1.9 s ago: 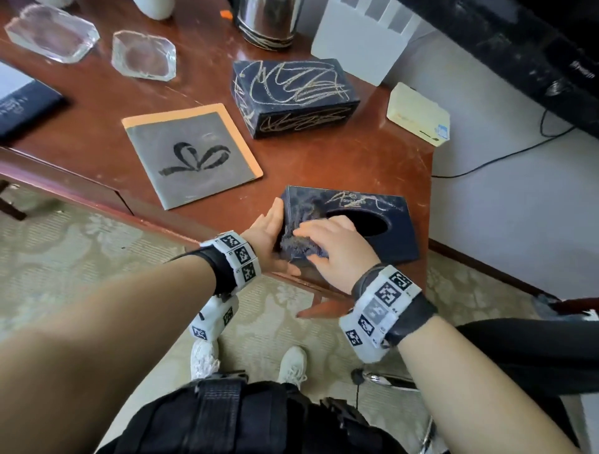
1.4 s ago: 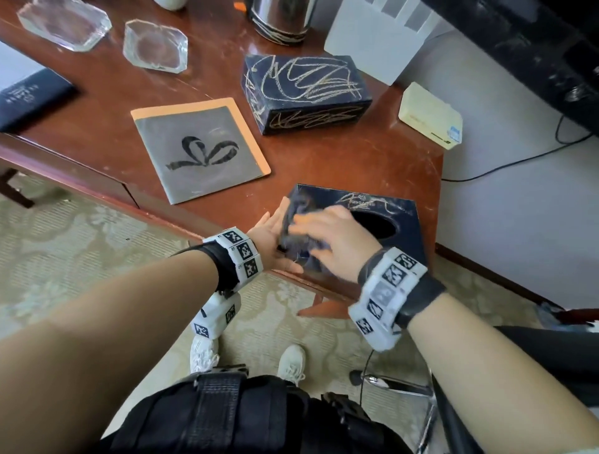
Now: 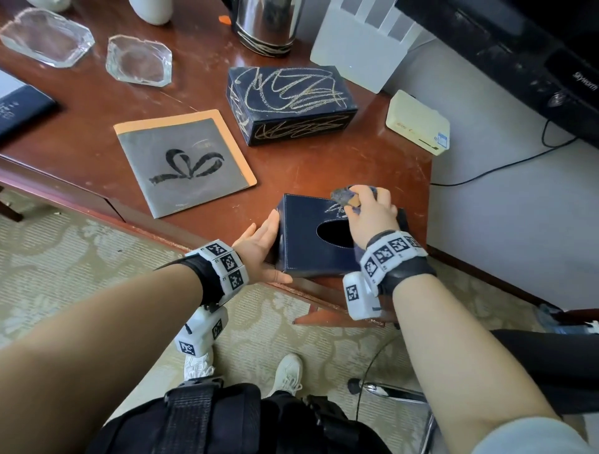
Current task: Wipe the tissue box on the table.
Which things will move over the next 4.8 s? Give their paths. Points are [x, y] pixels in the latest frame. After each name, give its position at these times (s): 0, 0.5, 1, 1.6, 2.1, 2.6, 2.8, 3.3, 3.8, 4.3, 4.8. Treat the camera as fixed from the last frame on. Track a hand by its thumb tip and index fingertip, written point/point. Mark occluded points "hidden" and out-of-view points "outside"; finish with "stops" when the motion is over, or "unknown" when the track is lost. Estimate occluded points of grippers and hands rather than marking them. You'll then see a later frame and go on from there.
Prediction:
gray cleaning cloth: [354, 201] [300, 201] [396, 219] [382, 222] [366, 222] [400, 230] [393, 231] [403, 232] [386, 228] [367, 224] [380, 218]
left hand: [295, 278]/[277, 210] [310, 242]/[277, 187] [304, 242]/[297, 200] [304, 240]/[300, 200] [302, 241]/[299, 197] [302, 292]/[288, 199] [299, 287]/[287, 202] [295, 288]/[283, 200] [295, 287]/[288, 207] [298, 282]/[288, 208] [300, 279]/[288, 209]
right hand: [350, 205]/[351, 189] [308, 218]/[294, 195] [413, 220]/[398, 203] [389, 222]/[378, 208] [375, 226]/[361, 212] [393, 230]/[397, 218] [391, 222]/[393, 206] [407, 215]/[400, 213] [393, 230]/[385, 221] [374, 224]/[365, 217] [383, 200]/[377, 197]

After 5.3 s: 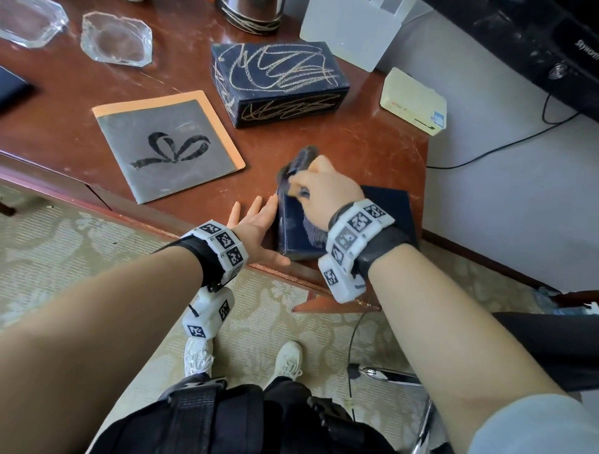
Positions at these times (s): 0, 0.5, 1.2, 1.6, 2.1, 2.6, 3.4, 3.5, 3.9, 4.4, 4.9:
dark blue tissue box with oval opening: [348, 221] [346, 222] [353, 203] [371, 159] [377, 156] [380, 140] stops
dark blue box without opening: [279, 82] [279, 82] [279, 82] [279, 82] [279, 82] [279, 82] [279, 82] [278, 81] [278, 83] [265, 41] [306, 142]
gray cleaning cloth: [299, 185] [343, 228] [413, 224] [430, 165] [405, 192] [369, 186] [341, 76] [336, 74] [335, 79] [339, 49] [396, 179]
left hand: [292, 262]/[281, 194] [290, 262]/[279, 193] [310, 242]/[289, 182] [349, 197]/[319, 145] [350, 195]/[320, 128] [325, 191]/[321, 134] [240, 108]/[199, 38] [247, 112]/[210, 27] [246, 118]/[232, 31] [215, 83]/outside [250, 204]/[252, 68]
right hand: [305, 193]/[294, 185] [351, 245]/[333, 223] [418, 218]/[419, 203] [433, 162]/[430, 148] [420, 174]/[425, 176] [375, 166]/[380, 166] [349, 59]/[364, 62] [342, 56]/[350, 67] [337, 63]/[354, 61] [341, 25]/[352, 37] [400, 151]/[431, 161]

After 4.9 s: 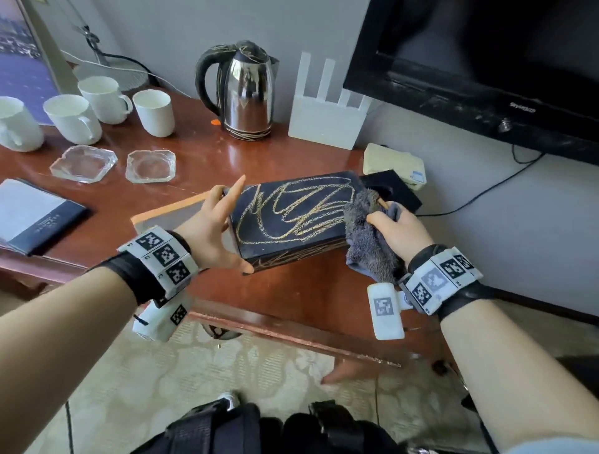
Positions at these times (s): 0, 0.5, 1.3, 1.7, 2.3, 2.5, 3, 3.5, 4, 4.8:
dark blue box without opening: [296, 218] [351, 290] [353, 285] [350, 284] [347, 286] [345, 287] [359, 290] [351, 289] [355, 285] [348, 285]
gray cleaning cloth: [370, 238] [427, 327] [429, 325] [415, 318] [411, 290] [397, 267] [410, 257] [389, 275] [398, 240] [375, 272]
left hand: [251, 276]/[243, 176] [314, 347]/[317, 254] [330, 324]/[312, 259] [330, 325]/[312, 258] [327, 327]/[315, 261] [321, 327]/[315, 261] [315, 324]/[316, 262] [316, 324]/[316, 262] [316, 324]/[312, 263] [314, 324]/[311, 265]
right hand: [368, 215]/[393, 220] [427, 305]/[428, 307] [421, 312]/[402, 306] [411, 309]/[395, 301] [403, 276]/[391, 260] [385, 281]/[383, 255] [427, 261]/[406, 228] [384, 280]/[390, 252] [426, 253]/[397, 224] [383, 279]/[373, 259]

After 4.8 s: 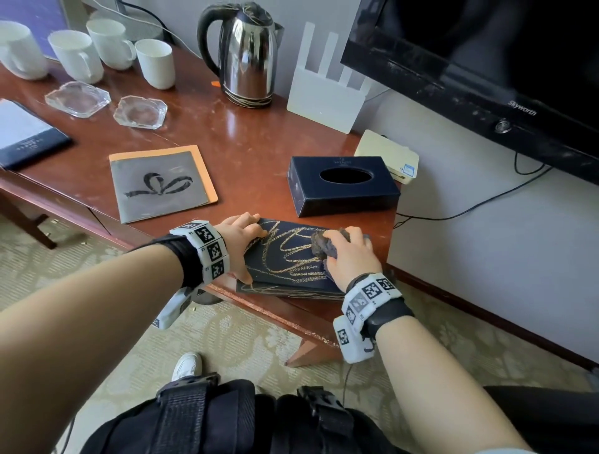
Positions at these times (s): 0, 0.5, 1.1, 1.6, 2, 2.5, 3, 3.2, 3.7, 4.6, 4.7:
gray cleaning cloth: [326, 245] [331, 246] [321, 269] [316, 273] [306, 270] [308, 261] [349, 259] [362, 241] [336, 251] [255, 286] [260, 280]
left hand: [251, 281]/[265, 227] [258, 282]/[265, 229] [257, 282]/[264, 229] [257, 283]/[264, 228] [259, 282]/[264, 227] [260, 282]/[264, 228] [261, 282]/[265, 228] [261, 283]/[265, 228] [252, 285]/[266, 228] [239, 289]/[269, 230] [237, 285]/[269, 227]
right hand: [332, 252]/[328, 232] [336, 256]/[316, 238] [330, 281]/[308, 269] [326, 286]/[301, 270] [306, 286]/[291, 264] [315, 274]/[300, 253] [356, 270]/[342, 252] [369, 252]/[358, 235] [338, 264]/[330, 246] [252, 289]/[236, 274] [262, 277]/[247, 266]

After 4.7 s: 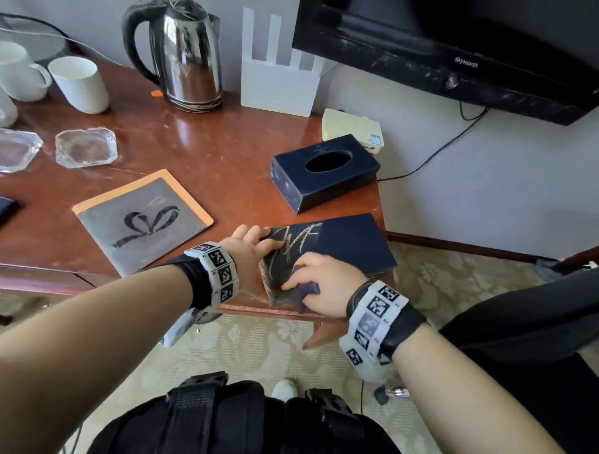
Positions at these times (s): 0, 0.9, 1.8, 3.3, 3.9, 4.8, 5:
gray cleaning cloth: [299, 290] [286, 277] [270, 249] [269, 234] [333, 223] [275, 227] [275, 229]
left hand: [277, 302]/[283, 235] [280, 300]/[255, 246] [286, 288]/[260, 248] [278, 282]/[255, 246] stops
right hand: [302, 287]/[281, 280] [297, 273]/[273, 278] [284, 253]/[252, 252] [284, 245]/[256, 237] [340, 238]/[319, 222] [300, 240]/[256, 228] [299, 242]/[257, 232]

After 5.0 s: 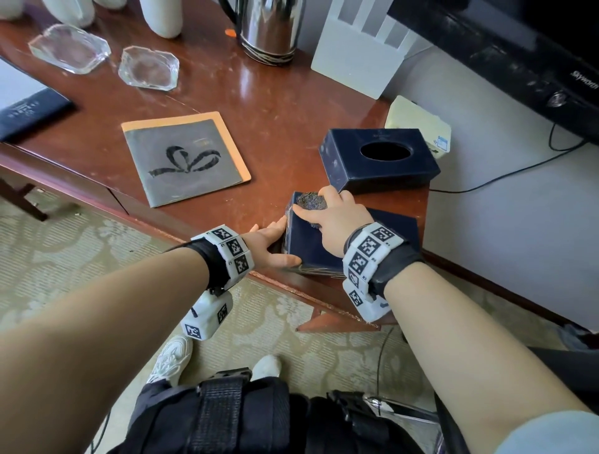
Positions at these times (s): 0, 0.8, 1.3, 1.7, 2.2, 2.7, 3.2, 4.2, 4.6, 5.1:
dark blue box without opening: [352, 238] [349, 237] [352, 239] [359, 234] [371, 241] [373, 251] [374, 252] [376, 253] [376, 252] [370, 254]
gray cleaning cloth: [312, 203] [317, 244] [413, 269] [418, 266] [428, 299] [474, 257] [456, 275] [468, 279] [448, 266] [421, 267]
left hand: [300, 259]/[287, 216] [300, 258]/[288, 215] [307, 217]/[290, 195] [322, 201]/[307, 189] [315, 208]/[308, 190] [344, 240]/[347, 199] [358, 245]/[365, 208] stops
right hand: [333, 224]/[293, 201] [330, 248]/[302, 236] [418, 254]/[424, 231] [424, 253]/[432, 217] [435, 287]/[438, 257] [481, 251]/[483, 223] [460, 262]/[443, 254] [469, 261]/[454, 248] [452, 271]/[432, 256] [433, 273]/[402, 260]

